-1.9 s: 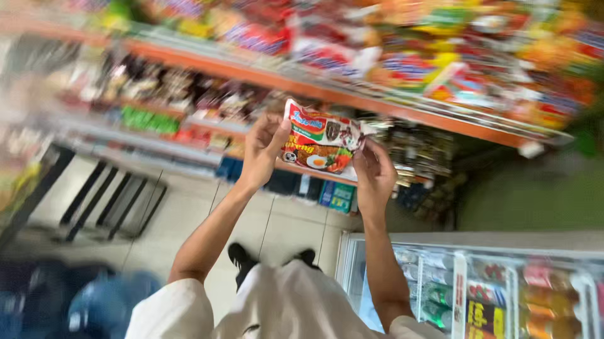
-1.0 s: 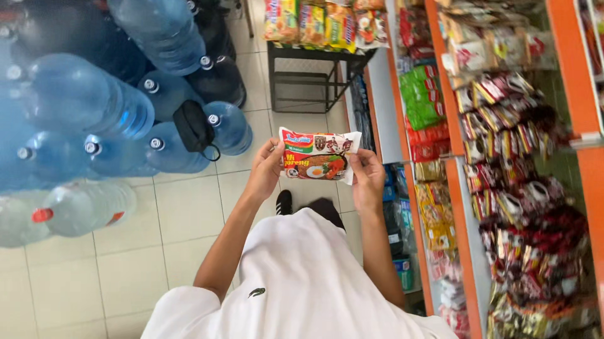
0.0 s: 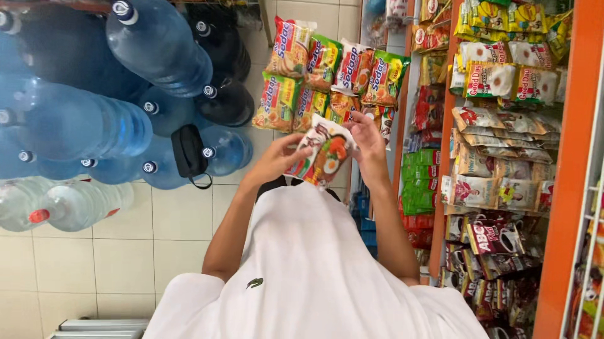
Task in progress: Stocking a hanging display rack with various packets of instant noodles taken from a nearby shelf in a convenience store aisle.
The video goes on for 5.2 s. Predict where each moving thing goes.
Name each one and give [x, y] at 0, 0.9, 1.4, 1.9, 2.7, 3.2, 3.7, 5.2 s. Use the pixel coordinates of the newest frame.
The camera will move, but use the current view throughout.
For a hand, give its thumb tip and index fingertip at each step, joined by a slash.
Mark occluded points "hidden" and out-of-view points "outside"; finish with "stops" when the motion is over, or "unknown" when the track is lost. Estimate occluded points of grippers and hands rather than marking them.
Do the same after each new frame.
white and red Indomie Mi Goreng packet: [323, 153] [331, 64] [329, 63] [330, 62] [331, 63] [328, 61] [328, 60] [317, 56]
left hand: [314, 152]/[316, 139] [316, 53]/[311, 43] [320, 56]/[312, 24] [316, 62]/[314, 34] [314, 66]/[313, 31] [305, 61]/[307, 32] [303, 62]/[302, 27] [278, 179]/[272, 179]
right hand: [352, 127]/[352, 113] [327, 65]/[341, 64] [331, 57]/[347, 59] [332, 57]/[347, 56] [335, 59]/[348, 54] [323, 55]/[347, 56] [317, 56]/[344, 54] [272, 284]/[269, 284]

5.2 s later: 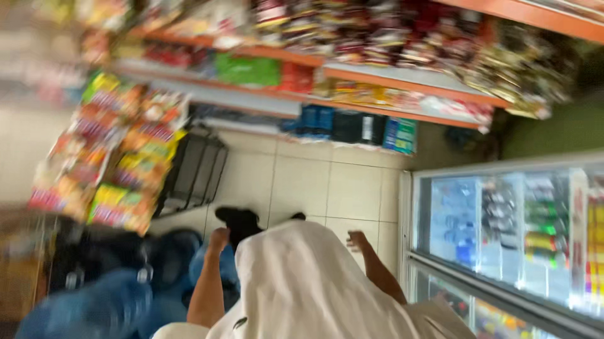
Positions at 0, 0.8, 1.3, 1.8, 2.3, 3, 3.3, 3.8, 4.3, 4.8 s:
yellow Mie Sedaap Kari Ayam packet: hidden hidden outside outside outside outside [487, 75] [364, 188] [274, 205] [186, 162]
left hand: [226, 213]/[231, 220] [350, 178]/[346, 181] [541, 101]/[538, 100] outside outside outside [485, 104]/[484, 104] [392, 216]/[367, 196] [297, 228]/[273, 223] [197, 174]/[167, 183]
right hand: [347, 225]/[350, 228] [380, 247]/[374, 248] [532, 144]/[516, 135] outside outside outside [549, 44]/[544, 42] [357, 156]/[351, 149] [289, 207]/[269, 188] [191, 161]/[182, 146]

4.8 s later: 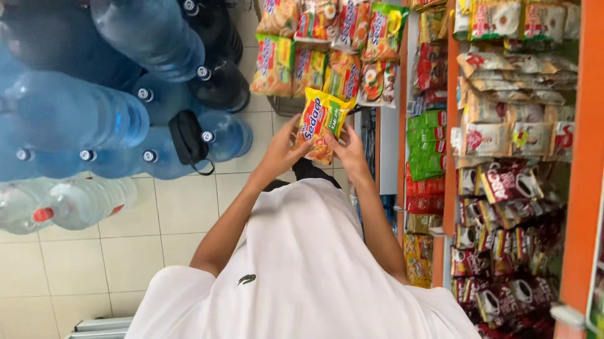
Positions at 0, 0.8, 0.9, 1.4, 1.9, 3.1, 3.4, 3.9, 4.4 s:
yellow Mie Sedaap Kari Ayam packet: [322, 125] [313, 75] [314, 72] [314, 71] [313, 67] [305, 73] stops
left hand: [313, 143]/[300, 115] [292, 67]/[280, 45] [298, 71]/[285, 44] [304, 93]/[294, 49] [299, 90]/[294, 45] [263, 64]/[249, 39] [255, 41]/[260, 31] [330, 93]/[337, 92] [477, 195]/[497, 194]
right hand: [324, 134]/[336, 117] [318, 79]/[326, 70] [318, 75]/[324, 69] [317, 74]/[327, 65] [319, 73]/[330, 67] [343, 63]/[353, 56] [340, 97]/[351, 95] [368, 196]/[379, 193] [461, 297]/[481, 294]

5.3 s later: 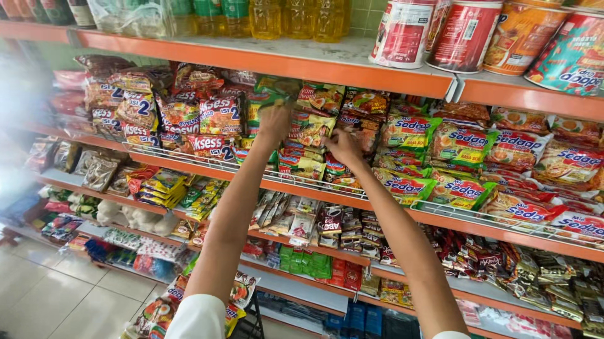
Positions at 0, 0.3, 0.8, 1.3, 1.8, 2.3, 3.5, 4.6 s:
yellow and red Indomie packet: [311, 129] [311, 119] [305, 186] [288, 313] [254, 324] [211, 308] [205, 321] [208, 318]
left hand: [290, 114]/[290, 112] [288, 101]/[291, 102] [272, 192]/[267, 190] [295, 331]/[280, 319] [260, 334]/[253, 338] [210, 321]/[190, 320] [201, 326]/[186, 327] outside
right hand: [320, 140]/[326, 139] [324, 128]/[330, 129] [334, 175]/[336, 179] [289, 289]/[290, 288] [264, 329]/[262, 305] [221, 310]/[220, 296] [207, 315]/[210, 309] [210, 294]/[212, 295]

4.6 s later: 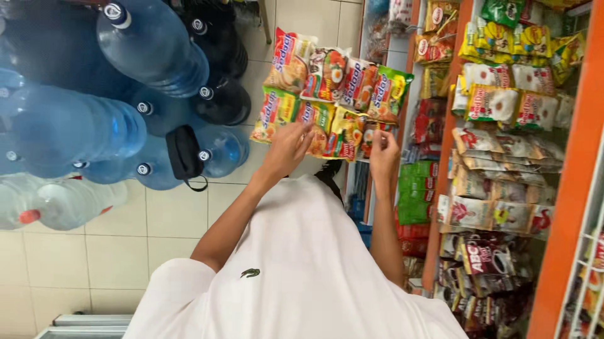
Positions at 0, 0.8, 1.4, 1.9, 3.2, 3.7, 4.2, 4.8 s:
green Mie Sedaap Soto packet: outside outside outside outside outside outside [362, 293] [348, 213]
left hand: [315, 136]/[318, 126] [360, 202]/[360, 200] outside outside outside outside [333, 286]/[336, 269] [326, 227]/[330, 204]
right hand: [377, 132]/[375, 133] [400, 245]/[373, 240] outside outside outside outside [392, 301]/[394, 297] [376, 225]/[368, 204]

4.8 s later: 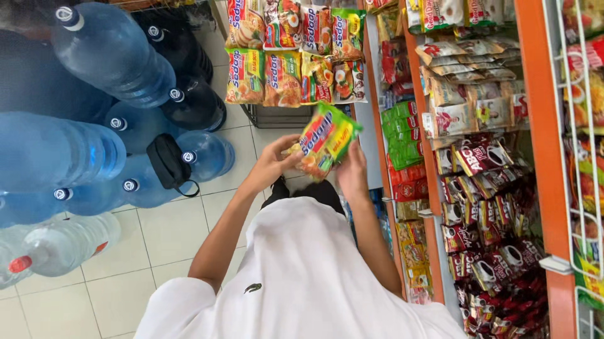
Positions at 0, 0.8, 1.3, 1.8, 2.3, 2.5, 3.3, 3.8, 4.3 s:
green Mie Sedaap Soto packet: [325, 141] [324, 38] [313, 29] [314, 32] [314, 31] [314, 27] stops
left hand: [305, 153]/[305, 135] [314, 49]/[305, 31] [308, 35]/[302, 16] [304, 41]/[303, 17] [302, 36]/[299, 23] [303, 34]/[299, 14] [285, 46]/[290, 37] [300, 121]/[303, 121] [342, 237]/[356, 232]
right hand: [353, 141]/[342, 130] [333, 41]/[342, 34] [323, 30]/[331, 31] [321, 32]/[327, 31] [318, 26]/[331, 21] [320, 24]/[332, 19] [371, 67]/[377, 62] [350, 173]/[355, 172] [360, 307]/[368, 304]

